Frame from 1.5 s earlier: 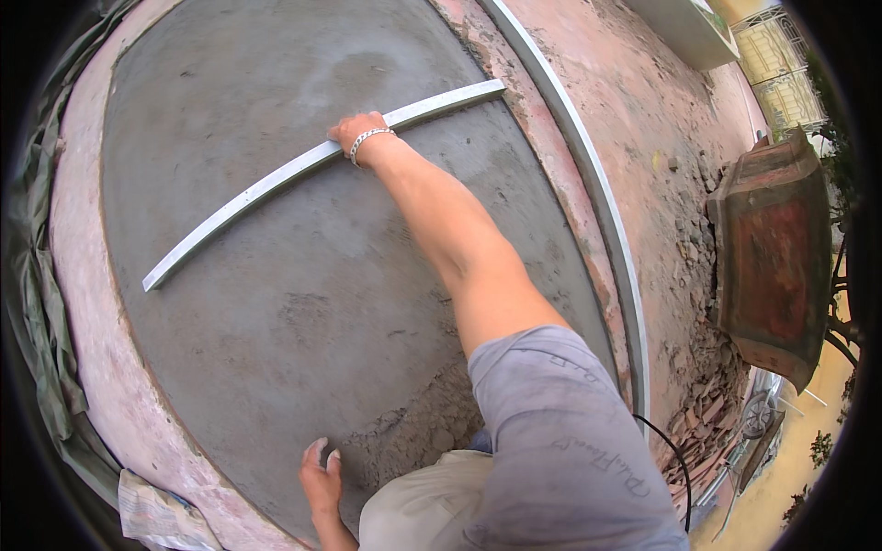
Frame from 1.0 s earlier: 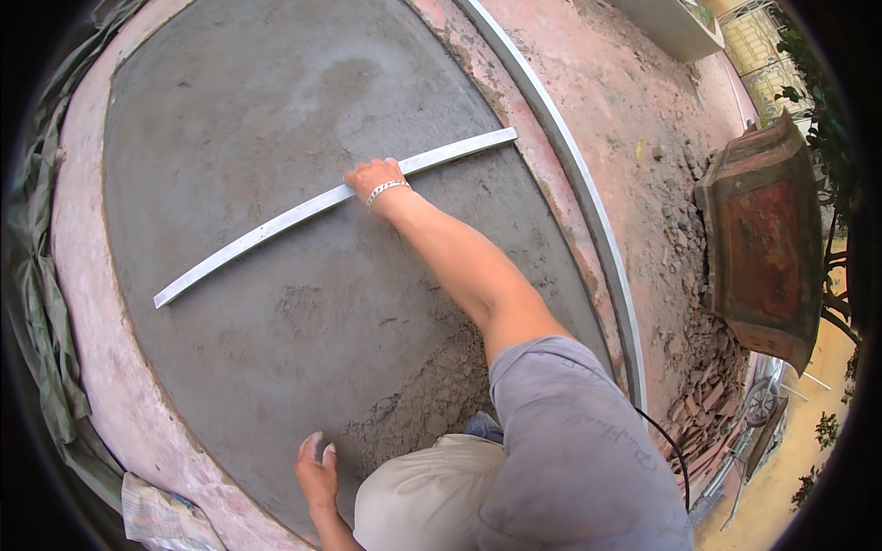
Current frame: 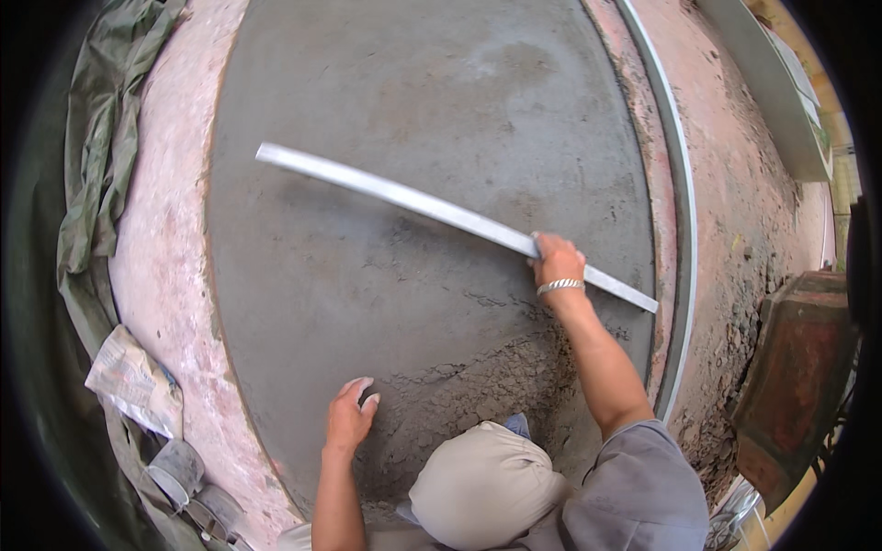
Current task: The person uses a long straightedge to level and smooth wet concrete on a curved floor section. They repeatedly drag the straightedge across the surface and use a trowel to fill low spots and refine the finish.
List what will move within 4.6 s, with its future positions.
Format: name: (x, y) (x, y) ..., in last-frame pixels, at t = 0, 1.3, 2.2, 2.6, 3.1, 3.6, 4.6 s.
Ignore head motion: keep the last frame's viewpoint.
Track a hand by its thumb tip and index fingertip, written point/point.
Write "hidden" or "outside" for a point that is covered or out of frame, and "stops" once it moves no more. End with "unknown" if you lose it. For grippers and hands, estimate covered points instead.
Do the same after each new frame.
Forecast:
short aluminum straightedge: (485, 229) (387, 240) (352, 315) (329, 251) (366, 294) (348, 412) (369, 376)
pointed trowel with pale handle: hidden hidden hidden hidden hidden (414, 525) (485, 484)
left hand: (375, 398)/(369, 381) (351, 353)/(331, 333) (328, 360)/(315, 343) (259, 446)/(248, 430) (308, 482)/(299, 474) (338, 459)/(313, 440) (347, 426)/(331, 414)
right hand: (533, 258)/(535, 235) (463, 241)/(449, 222) (389, 281)/(380, 277) (403, 240)/(383, 223) (443, 253)/(414, 244) (410, 355)/(384, 345) (471, 497)/(483, 499)

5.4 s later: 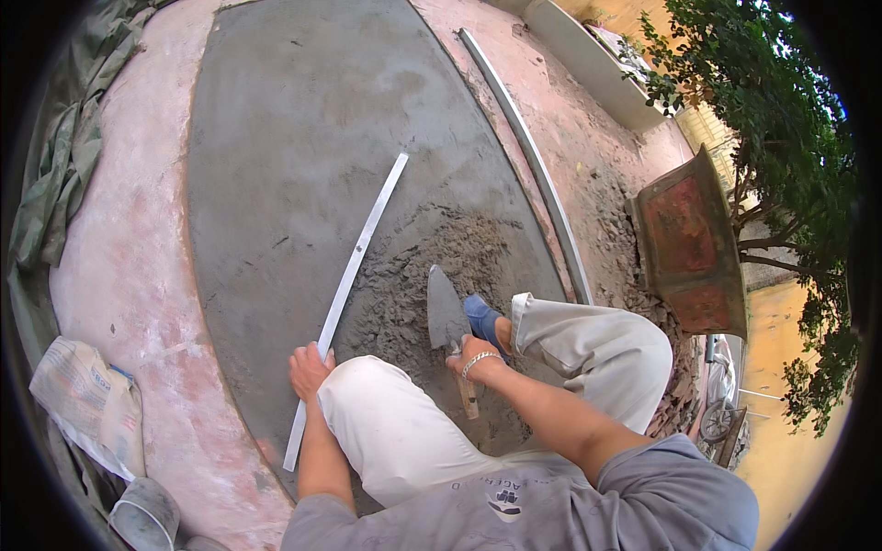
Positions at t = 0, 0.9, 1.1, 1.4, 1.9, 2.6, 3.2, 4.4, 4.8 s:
short aluminum straightedge: (338, 303) (329, 299) (297, 272) (263, 271) (265, 269) (264, 264) stops
pointed trowel with pale handle: (451, 335) (513, 219) (500, 248) (495, 251) (397, 180) (405, 170) (442, 163) (402, 143) (398, 144)
left hand: (331, 357)/(315, 349) (320, 356)/(307, 348) (294, 334)/(280, 328) (273, 316)/(258, 319) (277, 319)/(262, 322) stops
right hand: (449, 361)/(467, 349) (507, 239)/(516, 235) (491, 264)/(497, 260) (491, 266)/(498, 272) (404, 221)/(407, 198) (422, 185)/(431, 186) (449, 182)/(461, 184) (415, 181)/(425, 172) (411, 186)/(420, 176)

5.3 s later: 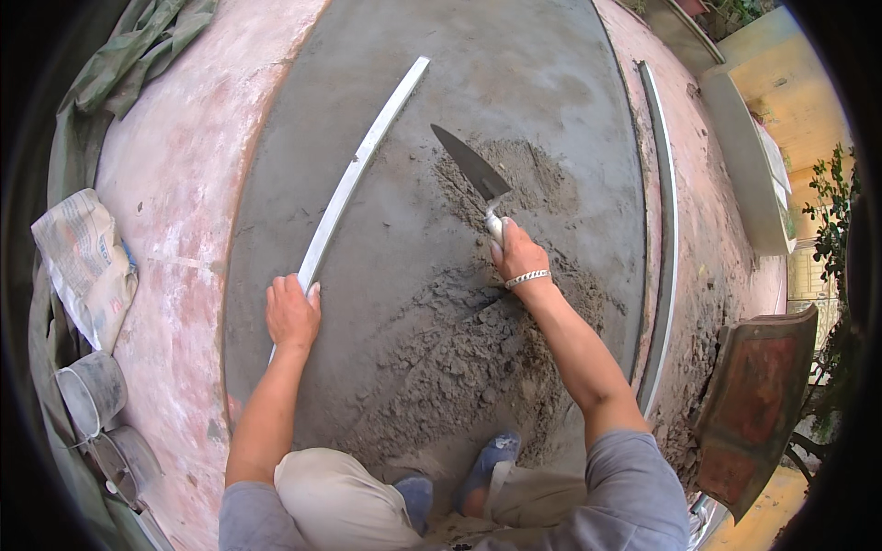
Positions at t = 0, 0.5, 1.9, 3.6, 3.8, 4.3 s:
short aluminum straightedge: (331, 215) (333, 211) (333, 210) (309, 220) (299, 212) (379, 141)
pointed trowel with pale handle: (482, 186) (536, 145) (527, 160) (642, 385) (638, 425) (605, 454)
left hand: (315, 289)/(296, 285) (313, 290)/(295, 284) (313, 290)/(296, 284) (296, 291)/(279, 289) (294, 264)/(276, 257) (383, 161)/(361, 154)
right hand: (492, 246)/(504, 227) (525, 201)/(543, 185) (519, 212)/(537, 198) (629, 434)/(640, 417) (616, 460)/(627, 449) (586, 487)/(595, 478)

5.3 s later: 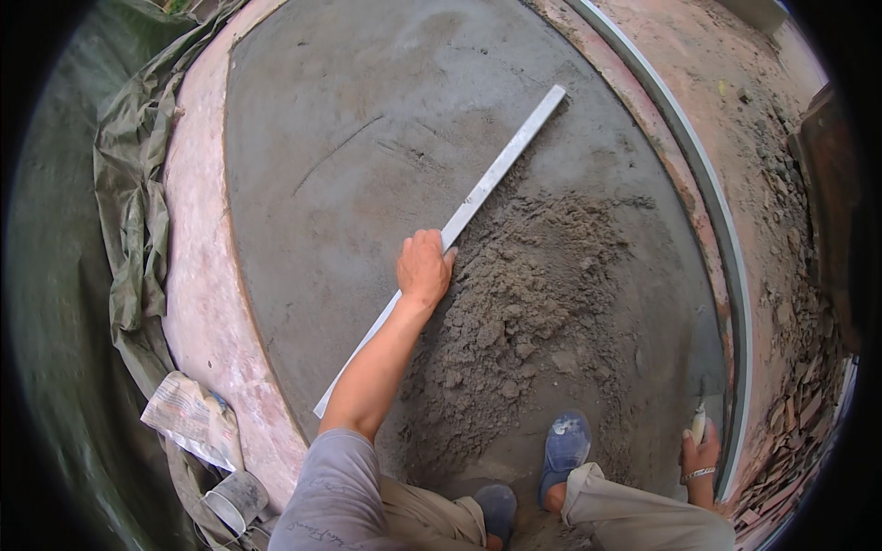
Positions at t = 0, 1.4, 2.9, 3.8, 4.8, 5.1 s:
short aluminum straightedge: (444, 241) (464, 214) (423, 216) (520, 320) (443, 218) (481, 223)
pointed trowel with pale handle: (704, 395) (692, 431) (613, 520) stops
left hand: (454, 253)/(437, 244) (467, 233)/(460, 216) (447, 219)/(433, 203) (531, 324)/(537, 308) (455, 233)/(446, 210) (494, 234)/(488, 210)
right hand: (688, 436)/(696, 424) (667, 466)/(681, 452) (625, 509)/(634, 506) (637, 514)/(642, 511) (644, 517)/(649, 517) (639, 524)/(644, 524)

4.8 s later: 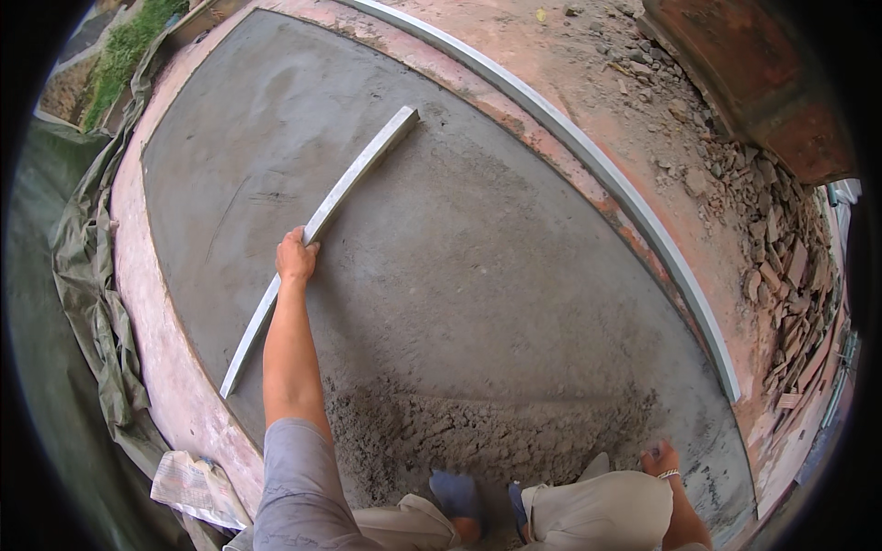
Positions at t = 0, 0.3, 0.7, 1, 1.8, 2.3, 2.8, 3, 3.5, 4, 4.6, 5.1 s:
short aluminum straightedge: (306, 237) (336, 229) (383, 250) (428, 270) (517, 361) (584, 199) (569, 177) (562, 177) (532, 209) (451, 321) (503, 133) (373, 167)
left hand: (319, 246)/(308, 230) (350, 234)/(340, 217) (386, 261)/(380, 239) (423, 283)/(422, 259) (544, 372)/(555, 362) (546, 352)/(547, 326) (505, 389)/(501, 367) (497, 387)/(492, 366) (500, 380)/(494, 359) (497, 387)/(492, 366) (465, 407)/(457, 386) (366, 460)/(358, 442)
right hand: (644, 454)/(651, 452) (643, 462)/(650, 461) (633, 451)/(638, 446) (630, 442)/(635, 436) (608, 397)/(622, 371) (615, 255)/(628, 235) (592, 224)/(608, 206) (581, 218)/(595, 199) (556, 251)/(566, 230) (513, 339)/(513, 314) (525, 168)/(539, 149) (398, 188)/(404, 170)

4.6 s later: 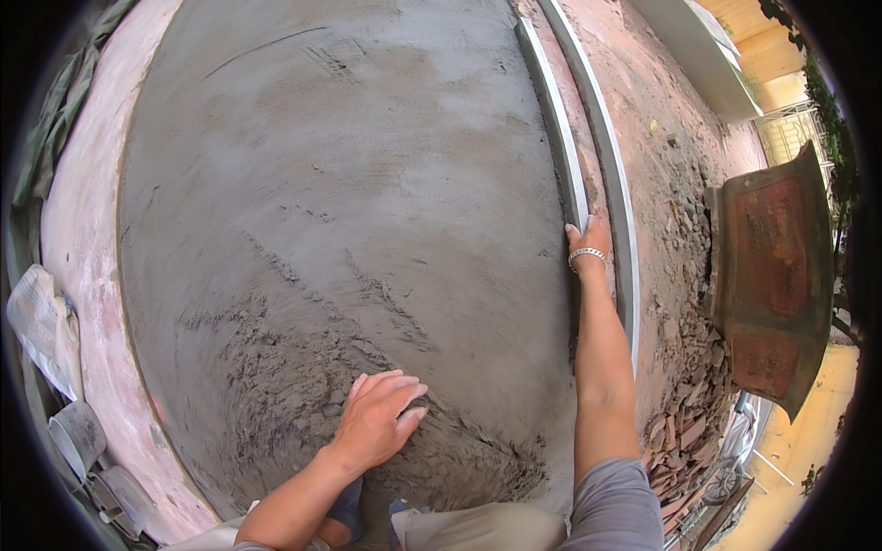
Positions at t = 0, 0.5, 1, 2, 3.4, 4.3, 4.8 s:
short aluminum straightedge: (572, 186) (455, 121) (338, 141) (310, 256) (360, 475) (301, 319) (350, 448)
left hand: (422, 415)/(423, 390) (281, 428)/(280, 401) (154, 508)/(142, 492) outside (284, 506)/(284, 499) (204, 362)/(205, 349) (269, 486)/(267, 478)
right hand: (568, 226)/(587, 221) (461, 157)/(479, 148) (362, 174)/(372, 156) (368, 277)/(361, 256) (438, 429)/(413, 425) (413, 279)/(399, 266) (438, 401)/(425, 393)

